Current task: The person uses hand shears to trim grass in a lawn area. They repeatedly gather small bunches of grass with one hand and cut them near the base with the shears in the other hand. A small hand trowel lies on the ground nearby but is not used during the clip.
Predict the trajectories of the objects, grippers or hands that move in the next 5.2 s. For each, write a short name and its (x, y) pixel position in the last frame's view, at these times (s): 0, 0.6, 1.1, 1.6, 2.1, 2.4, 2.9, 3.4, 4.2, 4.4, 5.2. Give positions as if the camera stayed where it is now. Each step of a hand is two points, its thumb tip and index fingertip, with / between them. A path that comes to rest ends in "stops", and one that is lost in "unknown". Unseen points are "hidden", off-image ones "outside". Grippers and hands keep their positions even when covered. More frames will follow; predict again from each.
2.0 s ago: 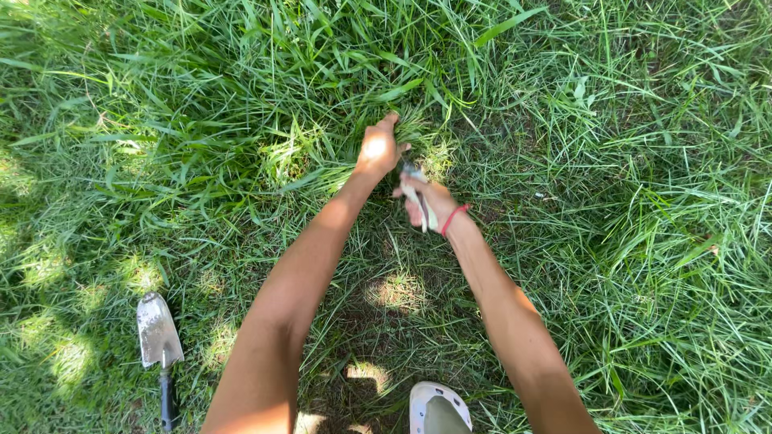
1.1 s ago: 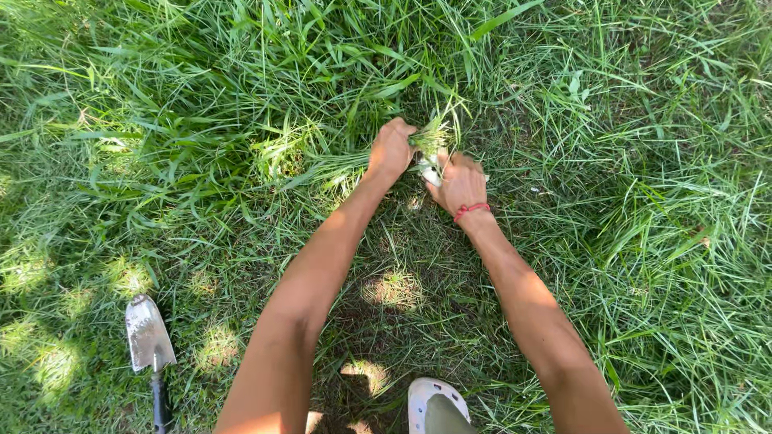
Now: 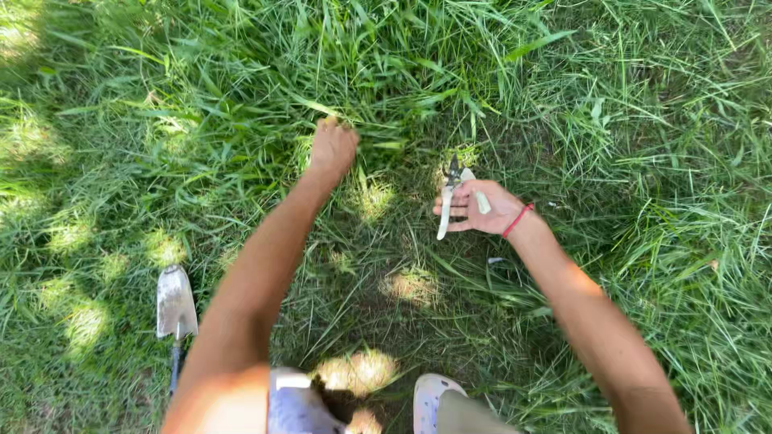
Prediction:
white-handled hand shears: (456, 187) (519, 202) (394, 198) (408, 210) (446, 151) (422, 135) (432, 130) (438, 141) (441, 163) (444, 174) (427, 163)
left hand: (345, 145)/(348, 140) (432, 195)/(451, 168) (382, 142)/(385, 142) (387, 148)/(382, 120) (401, 100)/(390, 86) (413, 111)/(404, 98) (386, 97)/(377, 88) (399, 114)/(393, 111) (369, 120)/(383, 116) (382, 152)/(396, 144) (370, 161)/(372, 129)
right hand: (459, 188)/(444, 181) (513, 204)/(504, 210) (399, 191)/(382, 195) (407, 207)/(401, 213) (435, 176)/(461, 134) (414, 156)/(430, 111) (428, 152)/(444, 108) (433, 161)/(452, 130) (434, 184)/(450, 151) (438, 197)/(455, 158) (416, 185)/(437, 150)

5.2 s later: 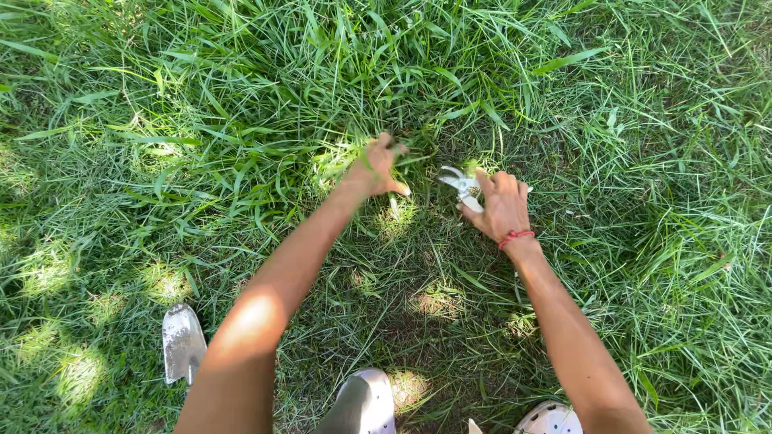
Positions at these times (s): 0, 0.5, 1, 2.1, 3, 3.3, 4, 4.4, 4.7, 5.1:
white-handled hand shears: (468, 188) (423, 195) (425, 186) (487, 186) (441, 211) (435, 204) (451, 190) (445, 164) (435, 187) (440, 150)
left hand: (405, 190)/(403, 157) (403, 162)/(393, 150) (403, 164)/(393, 146) (334, 258)/(339, 235) (416, 182)/(417, 180) (419, 183)/(417, 179) (411, 155)/(417, 156) (419, 136)/(424, 135) (408, 128)/(412, 124) (410, 129)/(411, 129)
right hand: (459, 211)/(477, 174) (418, 207)/(431, 183) (419, 200)/(431, 172) (485, 182)/(469, 184) (442, 210)/(428, 218) (430, 194)/(420, 204) (456, 176)/(434, 198) (461, 144)/(426, 169) (447, 160)/(422, 191) (449, 124)/(420, 154)

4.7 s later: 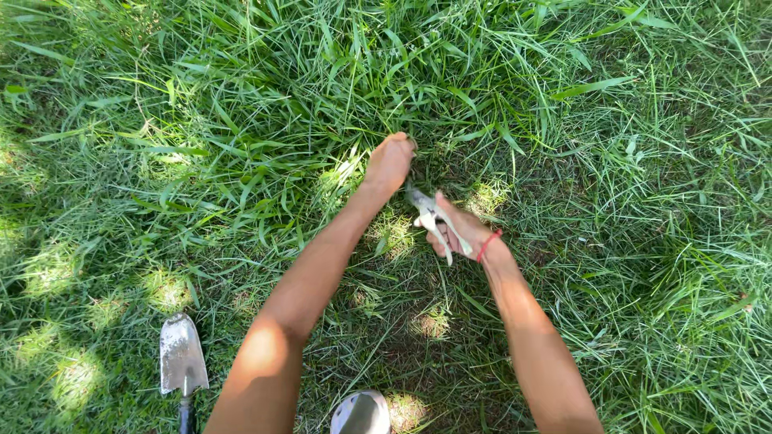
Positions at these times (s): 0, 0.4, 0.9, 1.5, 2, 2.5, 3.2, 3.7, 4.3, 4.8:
white-handled hand shears: (432, 216) (438, 178) (483, 237) (455, 260) (430, 231) (412, 226) (438, 224) (437, 203) (445, 190) (433, 188)
left hand: (407, 153)/(411, 150) (409, 154)/(411, 154) (456, 201)/(466, 166) (425, 182)/(427, 183) (415, 202)/(415, 199) (391, 199)/(387, 189) (355, 252)/(345, 236) (336, 201)/(331, 192) (399, 191)/(408, 167) (400, 175)/(401, 174)
right hand: (445, 190)/(418, 219) (449, 152)/(419, 180) (499, 218)/(459, 245) (467, 242)/(440, 275) (438, 216)/(410, 244) (424, 206)/(395, 238) (440, 255)/(437, 213) (453, 228)/(445, 207) (450, 193)/(443, 203) (430, 178)/(427, 194)

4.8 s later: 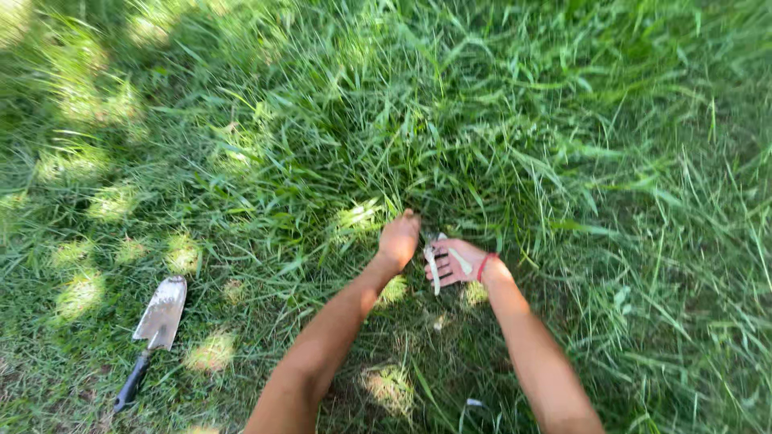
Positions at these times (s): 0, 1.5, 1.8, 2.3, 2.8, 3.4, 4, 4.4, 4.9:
white-handled hand shears: (435, 252) (420, 246) (428, 247) (415, 236) (464, 245) (542, 292) (535, 246) (555, 260) (530, 268)
left hand: (412, 228)/(413, 227) (385, 223)/(385, 219) (388, 218)/(384, 216) (384, 223)/(386, 213) (392, 238)/(390, 235) (492, 257)/(513, 254) (511, 221)/(509, 223) (514, 222)/(508, 225) (492, 252)/(492, 253)
right hand: (436, 241)/(429, 254) (417, 236)/(414, 255) (417, 247)/(417, 260) (406, 228)/(402, 244) (462, 240)/(453, 256) (545, 293)/(527, 301) (552, 223)/(524, 250) (565, 246)/(544, 269) (529, 251)/(517, 278)

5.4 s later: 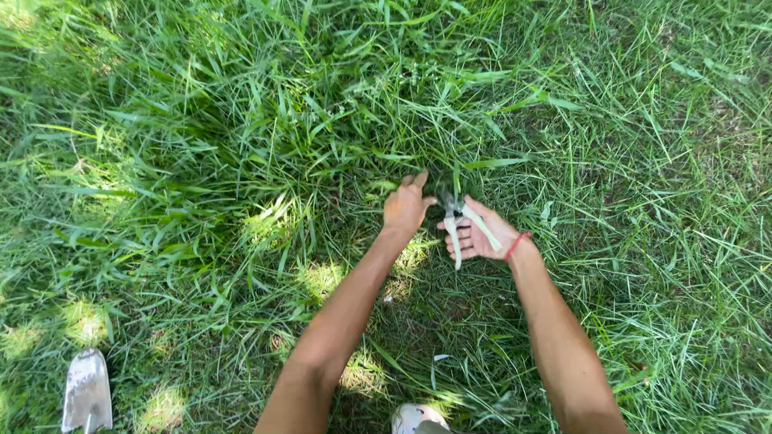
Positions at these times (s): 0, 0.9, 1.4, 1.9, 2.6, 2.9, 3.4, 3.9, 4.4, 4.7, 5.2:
white-handled hand shears: (456, 218) (598, 233) (496, 249) (452, 222) (424, 232) (475, 254) (464, 243) (449, 213) (578, 244) (640, 256) (449, 211)
left hand: (433, 198)/(424, 178) (496, 203)/(478, 179) (447, 224)/(444, 217) (440, 195)/(447, 192) (427, 186)/(427, 178) (461, 208)/(457, 197) (433, 195)/(427, 185) (439, 190)/(445, 180) (478, 220)/(485, 215) (544, 286)/(555, 265) (445, 170)/(443, 155)
right hand: (468, 196)/(440, 228) (624, 223)/(587, 224) (518, 234)/(483, 255) (467, 212)/(442, 232) (432, 213)/(415, 235) (491, 238)/(458, 263) (479, 225)/(451, 247) (461, 193)/(439, 220) (604, 230)/(583, 231) (666, 252)/(632, 246) (469, 193)/(429, 218)

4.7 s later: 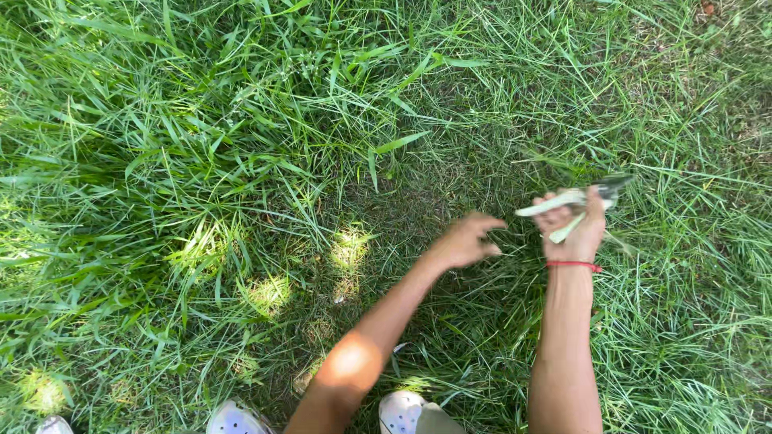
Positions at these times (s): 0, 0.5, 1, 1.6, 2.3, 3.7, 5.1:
white-handled hand shears: (577, 201) (395, 199) (380, 199) (414, 165) (385, 181) (396, 172) (393, 210)
left hand: (498, 249)/(504, 227) (384, 160)/(379, 147) (363, 157)/(362, 149) (366, 171)/(352, 152) (346, 153)/(341, 148) (379, 145)/(384, 136) (380, 181)/(369, 161)
right hand: (597, 192)/(569, 193) (409, 177)/(379, 210) (396, 181)/(373, 210) (414, 188)/(426, 148) (389, 200)/(399, 161) (394, 183)/(404, 162) (396, 197)/(377, 218)

